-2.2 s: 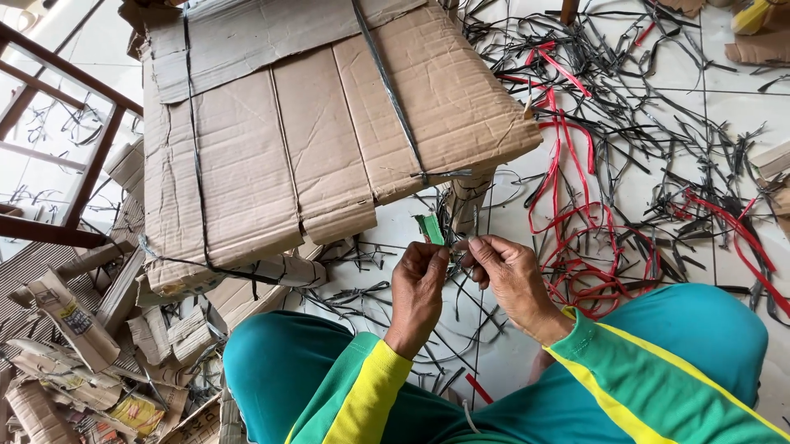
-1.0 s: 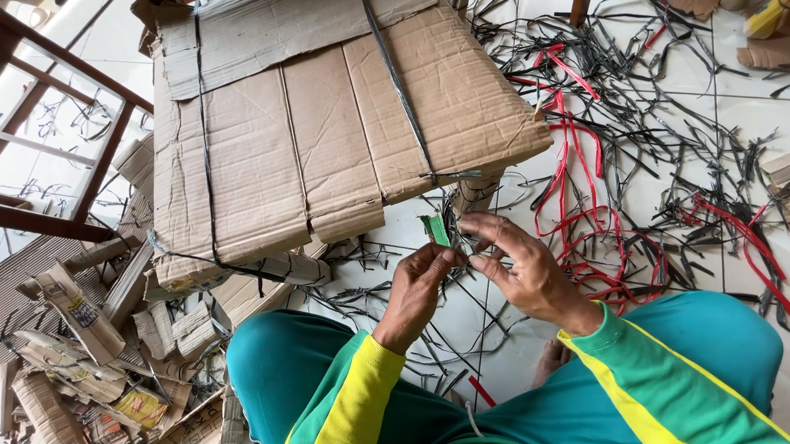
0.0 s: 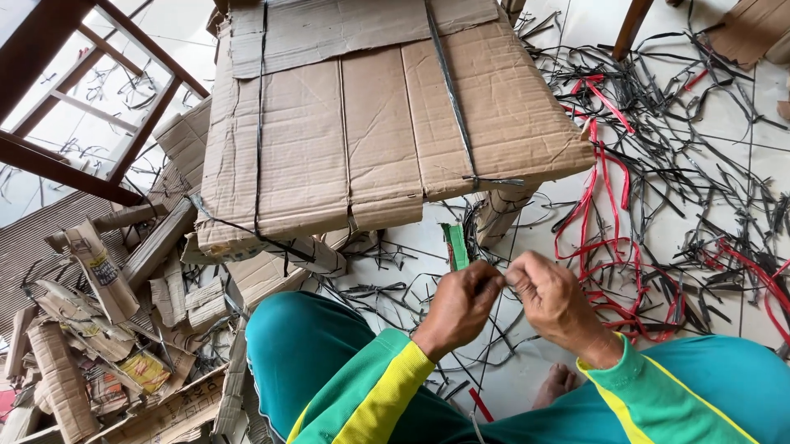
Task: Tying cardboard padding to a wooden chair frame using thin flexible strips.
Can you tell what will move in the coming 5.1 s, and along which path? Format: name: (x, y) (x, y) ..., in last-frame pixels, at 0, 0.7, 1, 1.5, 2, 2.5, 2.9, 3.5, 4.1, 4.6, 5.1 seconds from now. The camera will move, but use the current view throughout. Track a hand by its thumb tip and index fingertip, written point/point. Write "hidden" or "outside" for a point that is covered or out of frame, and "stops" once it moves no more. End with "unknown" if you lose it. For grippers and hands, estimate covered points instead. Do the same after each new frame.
thin black plastic strip: (504, 279) (495, 265) (494, 264) (482, 265) (482, 260) (479, 265) (480, 266) (486, 268) (486, 272) (484, 269) (489, 265)
left hand: (499, 280)/(504, 287) (486, 265)/(485, 265) (489, 268)/(488, 271) (490, 263)/(485, 280) (487, 261)/(489, 274) (480, 261)/(484, 274) (476, 268)/(478, 274) (478, 269)/(479, 274) (485, 276)/(477, 275) (484, 274)/(481, 276) (491, 271)/(486, 276)
right hand: (507, 268)/(513, 282) (499, 268)/(507, 297) (515, 257)/(506, 267) (494, 276)/(489, 279) (492, 271)/(486, 273) (486, 272)/(489, 278) (486, 274)/(483, 277) (485, 270)/(483, 281) (489, 268)/(485, 273) (492, 265)/(487, 265) (494, 264)/(494, 257)

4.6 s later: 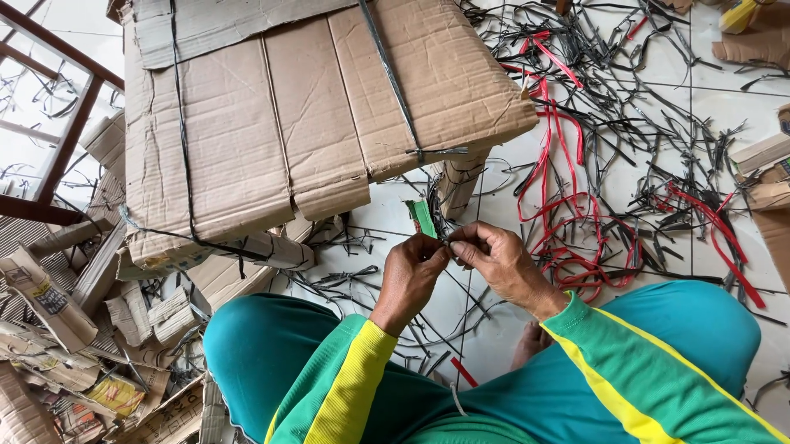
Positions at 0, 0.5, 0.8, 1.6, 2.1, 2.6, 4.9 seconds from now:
thin black plastic strip: (449, 247) (453, 242) (451, 241) (466, 249) (454, 244) (471, 240) (637, 146)
left hand: (449, 252)/(448, 254) (455, 248)/(452, 254) (458, 247)/(454, 255) (464, 257)/(468, 257) (458, 249)/(460, 253) (460, 255)/(465, 261) (131, 278)/(125, 293)
right hand: (456, 242)/(452, 242) (457, 240)/(457, 234) (460, 241)/(453, 239) (470, 227)/(472, 234) (456, 248)/(449, 239) (484, 224)/(484, 237) (681, 85)/(685, 90)

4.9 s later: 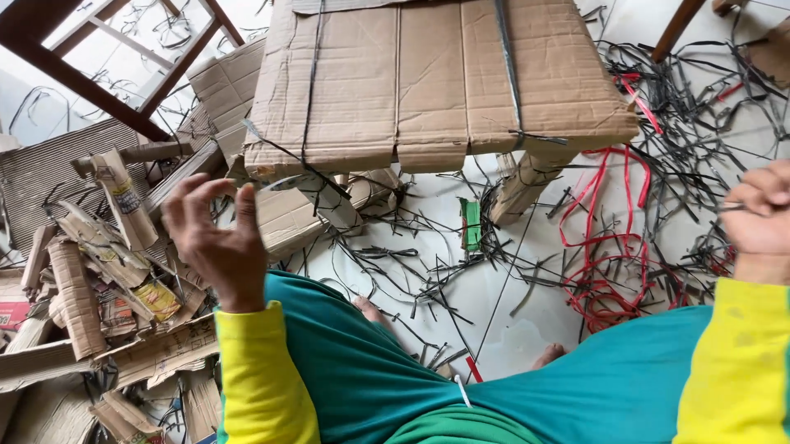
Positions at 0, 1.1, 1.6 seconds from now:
thin black plastic strip: (728, 207) (475, 195) (464, 124)
left hand: (251, 185)/(242, 196) (378, 240)/(381, 240) (237, 178)/(240, 177)
right hand: outside (603, 172)/(583, 178) (713, 66)/(689, 87)

